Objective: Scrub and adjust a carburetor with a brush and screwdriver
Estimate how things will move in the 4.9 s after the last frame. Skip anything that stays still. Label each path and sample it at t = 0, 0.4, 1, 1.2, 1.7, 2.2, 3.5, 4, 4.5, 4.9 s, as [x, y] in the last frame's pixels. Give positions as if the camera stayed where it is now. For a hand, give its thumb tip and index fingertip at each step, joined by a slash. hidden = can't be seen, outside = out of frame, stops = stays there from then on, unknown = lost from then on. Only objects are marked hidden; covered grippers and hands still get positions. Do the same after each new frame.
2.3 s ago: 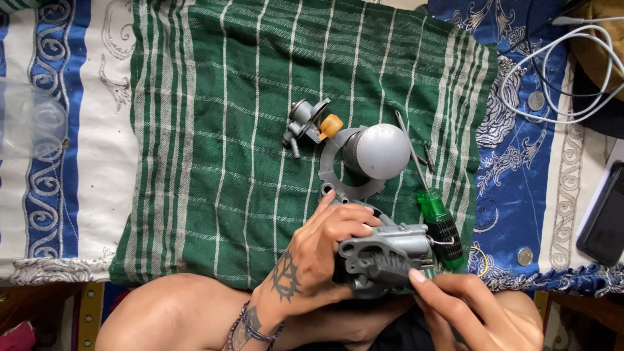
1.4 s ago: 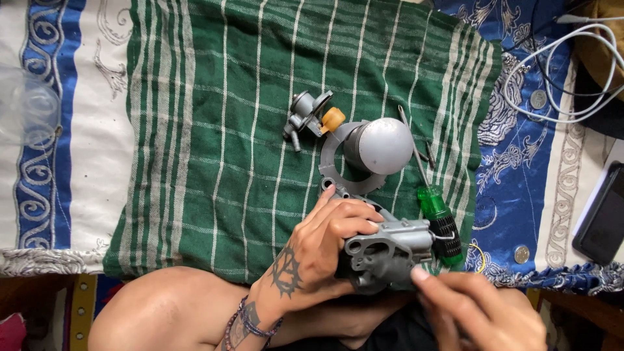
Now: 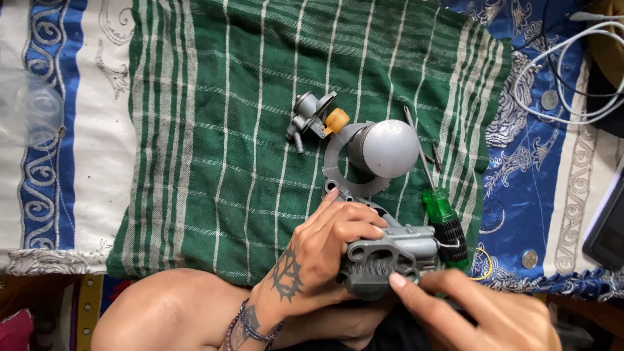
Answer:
gray metal carburetor body: [388, 255] [388, 258] [387, 249] [375, 234] [365, 269] [366, 273] [370, 277] [357, 279] [376, 280] [364, 277]
black cleaning brush: [378, 284] [446, 246] [470, 233] [494, 262] [482, 233] [412, 279] [393, 305] [526, 223] [406, 248] [405, 278]
left hand: [383, 277]/[377, 235] [371, 283]/[381, 237] [370, 278]/[362, 263] [356, 258]/[359, 237] [371, 261]/[364, 226] [369, 264]/[371, 236] [370, 260]/[373, 233] [373, 273]/[377, 216] [379, 268]/[372, 218] [372, 260]/[379, 220]
right hand: [430, 298]/[395, 274] [482, 272]/[459, 243] [412, 279]/[395, 201] [408, 267]/[411, 224] [506, 246]/[478, 214] [414, 291]/[451, 293] [403, 318]/[413, 311] [370, 276]/[394, 292] [410, 232]/[426, 233] [412, 275]/[426, 271]

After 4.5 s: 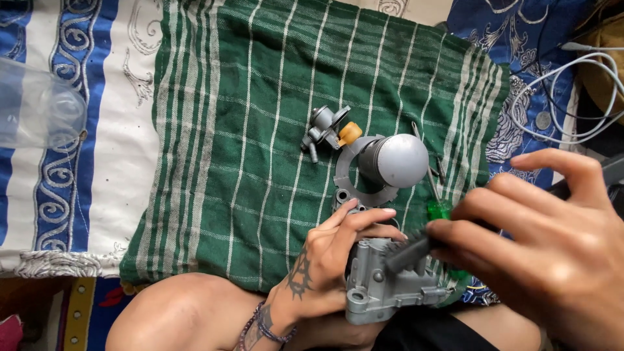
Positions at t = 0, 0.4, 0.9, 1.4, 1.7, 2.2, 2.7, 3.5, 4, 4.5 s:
gray metal carburetor body: [388, 280] [377, 276] [375, 276] [373, 273] [374, 266] [379, 273] [380, 271] [376, 268] [377, 268] [392, 296]
black cleaning brush: [421, 248] [417, 277] [410, 274] [407, 250] [389, 291] [426, 306] [434, 290] [442, 233] [439, 251] [483, 254]
left hand: [391, 268]/[384, 221] [384, 261]/[392, 223] [382, 258]/[386, 235] [376, 253]/[380, 230] [378, 259]/[381, 228] [376, 267]/[382, 232] [378, 258]/[381, 228] [381, 259]/[375, 230] [382, 263]/[378, 230] [415, 338]/[396, 266]
right hand: [425, 232]/[440, 233] [424, 274]/[437, 271] [422, 264]/[420, 259] [421, 249]/[438, 239] [398, 299]/[411, 282] [444, 323]/[457, 311] [450, 300]/[451, 283] [446, 239]/[445, 239] [439, 263]/[438, 252] [499, 280]/[445, 234]

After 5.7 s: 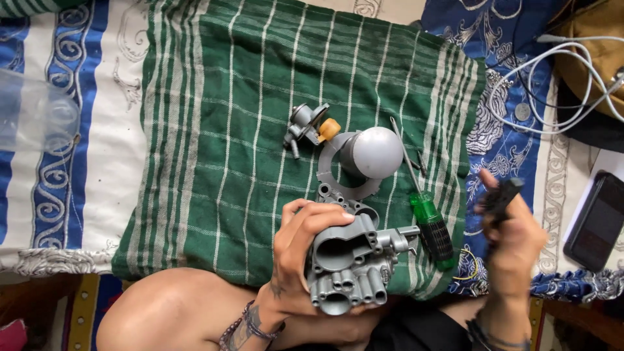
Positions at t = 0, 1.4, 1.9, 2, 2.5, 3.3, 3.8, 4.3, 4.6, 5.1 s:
gray metal carburetor body: [351, 263] [349, 240] [354, 237] [359, 237] [348, 232] [352, 252] [358, 252] [349, 265] [349, 270] [342, 269]
black cleaning brush: [499, 200] [391, 250] [393, 288] [396, 294] [397, 289] [425, 234] [527, 247] [421, 245] [416, 254] [409, 248]
left hand: [370, 304]/[347, 221] [348, 232]/[355, 237] [349, 235]/[360, 241] [359, 242]/[368, 244] [356, 245]/[346, 229] [368, 291]/[338, 229] [363, 295]/[354, 237] [360, 320]/[349, 233] [348, 319]/[349, 232] [352, 312]/[349, 231]
right hand: [516, 221]/[484, 181] [433, 281]/[402, 245] [392, 290]/[385, 261] [386, 287]/[384, 270] [407, 312]/[399, 276] [452, 248]/[447, 234] [437, 255]/[413, 245] [435, 246]/[431, 250] [428, 250]/[426, 259] [420, 254]/[417, 251]

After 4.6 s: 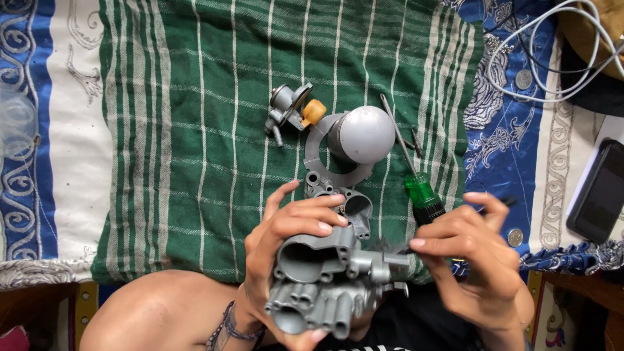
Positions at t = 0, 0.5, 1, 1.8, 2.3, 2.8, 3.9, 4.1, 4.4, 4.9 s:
gray metal carburetor body: [327, 278] [322, 274] [333, 272] [332, 267] [321, 267] [322, 254] [303, 228] [306, 226] [316, 233] [305, 239]
black cleaning brush: [405, 248] [397, 242] [384, 277] [427, 248] [405, 265] [389, 277] [390, 272] [400, 260] [488, 179] [481, 175]
left hand: [325, 335]/[327, 234] [334, 320]/[328, 232] [347, 324]/[335, 232] [349, 314]/[337, 238] [334, 324]/[310, 230] [339, 295]/[310, 214] [267, 254]/[298, 180] [276, 254]/[304, 181] [282, 262]/[316, 188] [269, 276]/[292, 193]
right hand: [417, 242]/[416, 253] [409, 246]/[406, 244] [408, 284]/[402, 269] [452, 265]/[447, 250] [409, 278]/[414, 276] [392, 290]/[402, 280] [399, 278]/[407, 266] [395, 251]/[399, 248] [485, 195]/[495, 171] [441, 210]/[437, 200]

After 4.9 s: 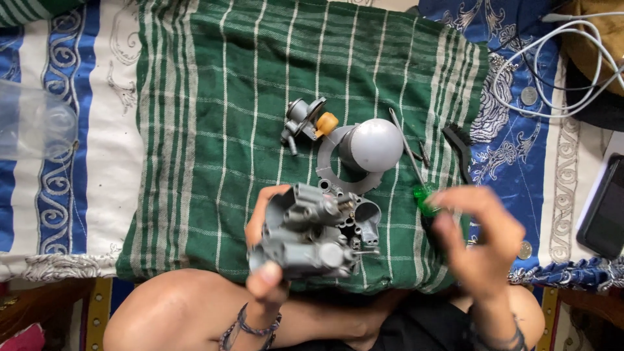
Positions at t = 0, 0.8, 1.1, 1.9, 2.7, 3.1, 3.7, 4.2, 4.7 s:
gray metal carburetor body: [307, 234] [340, 284] [343, 286] [346, 296] [359, 289] [358, 280] [367, 293] stops
left hand: [274, 265]/[297, 194] [354, 333]/[326, 241] [357, 332]/[337, 249] [343, 309]/[356, 272] [378, 339]/[363, 243] [383, 322]/[363, 241] [387, 337]/[383, 257] [371, 342]/[383, 260] [378, 344]/[381, 258]
right hand: [438, 214]/[435, 206] [420, 273]/[420, 281] [411, 277]/[418, 290] [412, 316]/[418, 283] [401, 290]/[432, 278] [398, 273]/[424, 263] [390, 293]/[397, 259] [391, 300]/[400, 264] [390, 300]/[401, 262]

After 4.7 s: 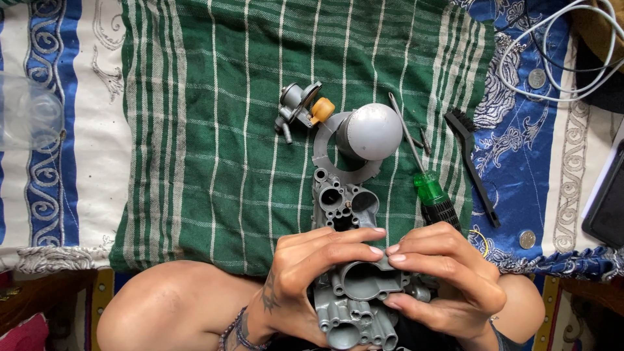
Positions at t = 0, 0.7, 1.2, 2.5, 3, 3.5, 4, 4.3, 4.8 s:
gray metal carburetor body: [361, 292] [334, 269] [333, 247] [312, 270] [324, 268] [329, 269] [331, 268] [336, 265] [331, 253]
small metal screwdriver bit: [425, 140] [425, 140] [425, 140] [464, 175] [429, 268] [368, 287] [370, 276] [369, 269] [421, 298]
left hand: [370, 344]/[376, 254] [293, 246]/[352, 231] [288, 221]/[377, 255] [337, 313]/[289, 232] [361, 307]/[313, 239] [360, 297]/[325, 245] [361, 284]/[335, 243] [374, 295]/[339, 235] [376, 279]/[330, 225]
right hand: [386, 296]/[397, 257] [399, 293]/[400, 258] [400, 315]/[396, 238] [466, 176]/[478, 161] [431, 275]/[456, 262] [410, 326]/[397, 297] [382, 285]/[388, 274] [383, 272]/[382, 266] [444, 340]/[453, 303]

